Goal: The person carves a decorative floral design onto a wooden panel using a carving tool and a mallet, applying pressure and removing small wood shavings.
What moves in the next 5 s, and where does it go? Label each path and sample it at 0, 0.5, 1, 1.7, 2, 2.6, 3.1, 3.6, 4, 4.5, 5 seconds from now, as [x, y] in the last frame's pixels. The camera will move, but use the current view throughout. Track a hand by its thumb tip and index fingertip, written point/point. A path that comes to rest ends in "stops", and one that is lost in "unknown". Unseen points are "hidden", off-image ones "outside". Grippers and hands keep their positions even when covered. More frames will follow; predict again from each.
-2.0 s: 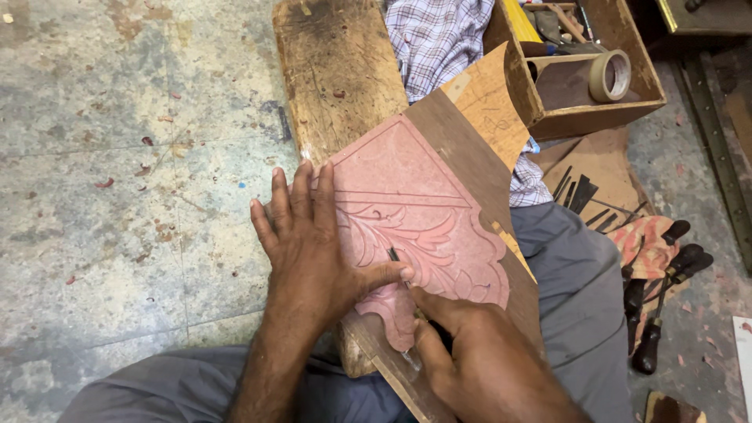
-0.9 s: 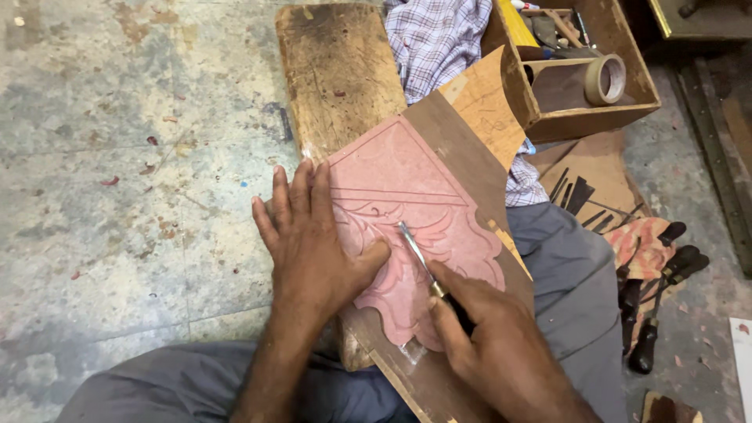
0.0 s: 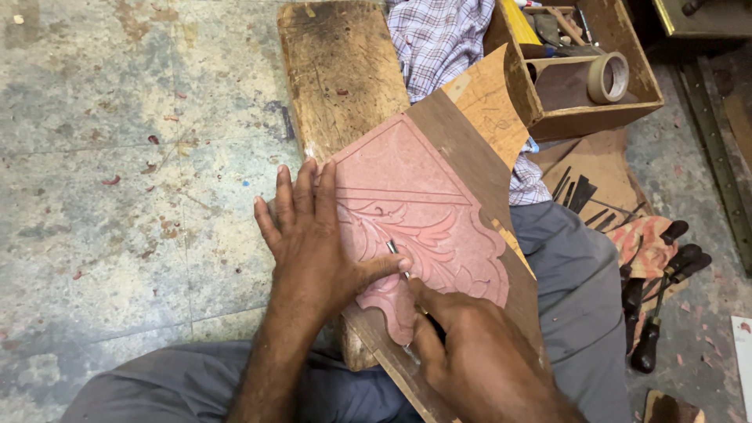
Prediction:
carving gouge with dark handle: [419, 304] [416, 290] [429, 299] [419, 303] [417, 293] [428, 298] [422, 305] [415, 291] [425, 284] [422, 302] [416, 299]
left hand: [407, 270]/[324, 160] [400, 263]/[322, 166] [379, 236]/[313, 169] [407, 267]/[322, 161] [402, 263]/[321, 163] [377, 234]/[312, 167] [407, 272]/[320, 157] [401, 262]/[316, 161] [383, 251]/[310, 163] [371, 222]/[313, 163] [405, 269]/[317, 158]
right hand: [422, 330]/[416, 291] [420, 321]/[402, 273] [430, 321]/[424, 270] [414, 322]/[412, 288] [417, 319]/[408, 280] [427, 319]/[422, 268] [419, 321]/[416, 290] [413, 314]/[404, 275] [421, 300]/[416, 261] [420, 321]/[411, 274] [416, 320]/[407, 282]

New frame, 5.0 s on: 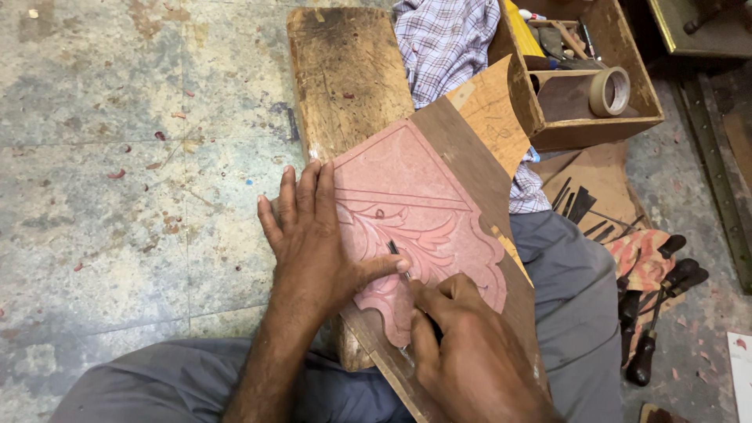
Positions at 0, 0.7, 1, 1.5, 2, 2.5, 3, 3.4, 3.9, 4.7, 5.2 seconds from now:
carving gouge with dark handle: [419, 303] [426, 270] [431, 300] [420, 303] [414, 293] [414, 281] [432, 292] [425, 306] [420, 304] [413, 271] [418, 292]
left hand: [409, 272]/[325, 159] [393, 254]/[321, 164] [374, 231]/[319, 164] [406, 268]/[322, 162] [399, 260]/[321, 163] [395, 254]/[319, 168] [385, 245]/[317, 163] [388, 235]/[322, 163] [404, 268]/[328, 161] [394, 251]/[322, 164] [396, 263]/[319, 160]
right hand: [419, 323]/[411, 286] [424, 284]/[421, 249] [429, 319]/[424, 273] [420, 320]/[416, 287] [415, 313]/[406, 276] [416, 307]/[404, 273] [428, 308]/[424, 268] [420, 323]/[415, 276] [421, 319]/[412, 280] [415, 289]/[402, 253] [412, 308]/[409, 268]

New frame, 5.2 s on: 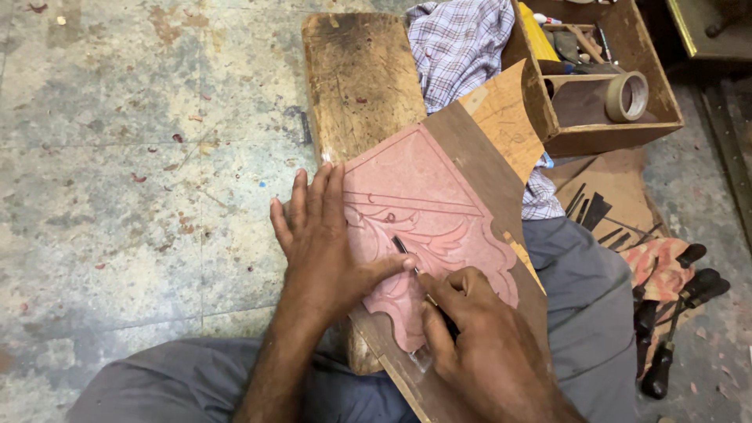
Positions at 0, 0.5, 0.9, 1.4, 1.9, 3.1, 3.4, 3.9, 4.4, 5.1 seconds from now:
carving gouge with dark handle: [430, 298] [425, 289] [421, 275] [424, 289] [422, 273] [470, 275] [440, 304] [433, 312] [448, 267] [503, 273]
left hand: [407, 268]/[333, 165] [409, 265]/[334, 163] [407, 253]/[333, 167] [412, 266]/[334, 167] [403, 250]/[334, 169] [371, 226]/[331, 168] [405, 259]/[336, 169] [415, 281]/[337, 170] [396, 264]/[337, 166] [384, 240]/[353, 173]
right hand: [424, 314]/[421, 274] [424, 314]/[412, 273] [422, 296]/[416, 266] [425, 314]/[415, 272] [424, 299]/[414, 265] [466, 286]/[466, 258] [438, 319]/[431, 287] [428, 326]/[427, 289] [449, 281]/[449, 247] [500, 286]/[501, 258]

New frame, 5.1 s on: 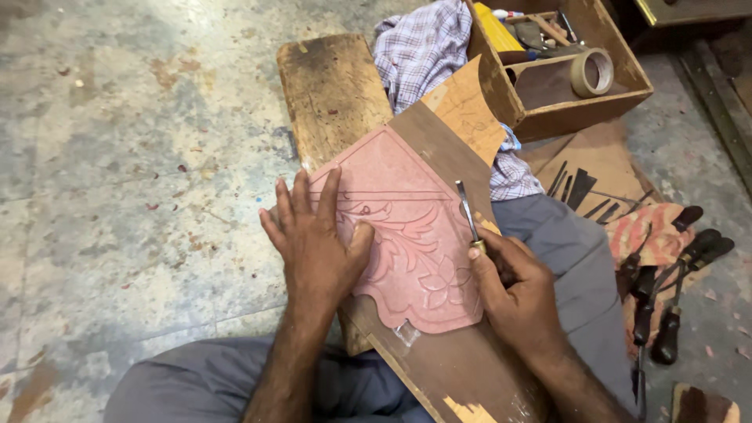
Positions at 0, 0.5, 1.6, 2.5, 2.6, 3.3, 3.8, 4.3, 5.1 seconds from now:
carving gouge with dark handle: [477, 244] [533, 258] [534, 257] [548, 248] [547, 248] [571, 250] [542, 233] [521, 230] [537, 215]
left hand: [368, 229]/[333, 172] [140, 309]/[111, 284] [407, 338]/[399, 300] [502, 329]/[467, 245] [492, 314]/[452, 235] [352, 253]/[308, 198] [356, 243]/[330, 196] [349, 225]/[324, 189] [536, 382]/[532, 334]
right hand: [475, 256]/[475, 231] [532, 267]/[531, 246] [530, 266]/[531, 247] [547, 256]/[551, 238] [544, 254]/[549, 236] [548, 240]/[552, 229] [539, 240]/[545, 229] [518, 237]/[526, 220] [538, 210]/[531, 205]

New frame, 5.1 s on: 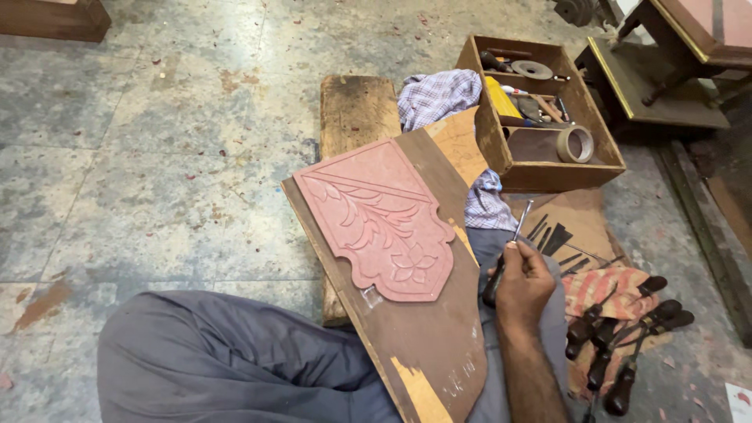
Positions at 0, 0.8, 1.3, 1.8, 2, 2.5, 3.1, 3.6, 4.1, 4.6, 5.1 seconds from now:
carving gouge with dark handle: [509, 250] [478, 238] [491, 258] [500, 257] [493, 257] [491, 249] [504, 256] [510, 254] [485, 262] [473, 322] [490, 317]
pink carved panel taped to plywood board: [378, 221] [378, 221] [378, 221] [378, 221] [378, 221] [378, 221] [378, 221] [378, 221] [378, 221] [382, 249] [376, 251]
left hand: [481, 378]/[485, 337] outside outside outside outside outside/[529, 418] outside/[527, 417] [492, 418]/[508, 398] [352, 313]/[313, 278] [328, 322]/[305, 285] [380, 283]/[369, 263]
right hand: [510, 245]/[506, 242] [482, 236]/[481, 229] [491, 257]/[488, 249] [501, 255]/[496, 252] [495, 256]/[491, 251] [492, 250]/[492, 243] [507, 254]/[501, 252] [503, 260]/[504, 249] [480, 269]/[479, 251] [469, 333]/[467, 314] [485, 325]/[483, 305]

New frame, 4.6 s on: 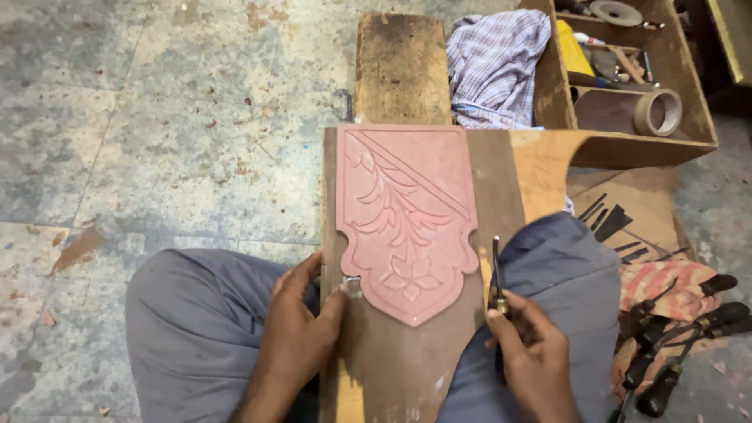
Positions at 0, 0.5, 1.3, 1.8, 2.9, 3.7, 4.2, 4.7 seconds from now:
carving gouge with dark handle: [497, 304] [517, 302] [558, 280] [517, 283] [461, 251] [484, 269] [472, 277] [457, 253]
pink carved panel taped to plywood board: [405, 219] [398, 220] [399, 222] [399, 222] [407, 227] [420, 231] [414, 247] [403, 236]
left hand: [340, 292]/[320, 251] [398, 257]/[388, 235] [490, 378]/[489, 351] [342, 195]/[293, 148] [377, 198]/[337, 154] [374, 191]/[352, 160] [370, 208]/[350, 176] [424, 219]/[338, 161]
right hand: [492, 315]/[492, 294] [510, 310]/[511, 287] [554, 288]/[554, 265] [513, 289]/[510, 269] [457, 277]/[464, 244] [484, 297]/[484, 262] [480, 307]/[477, 274] [474, 272]/[464, 250]

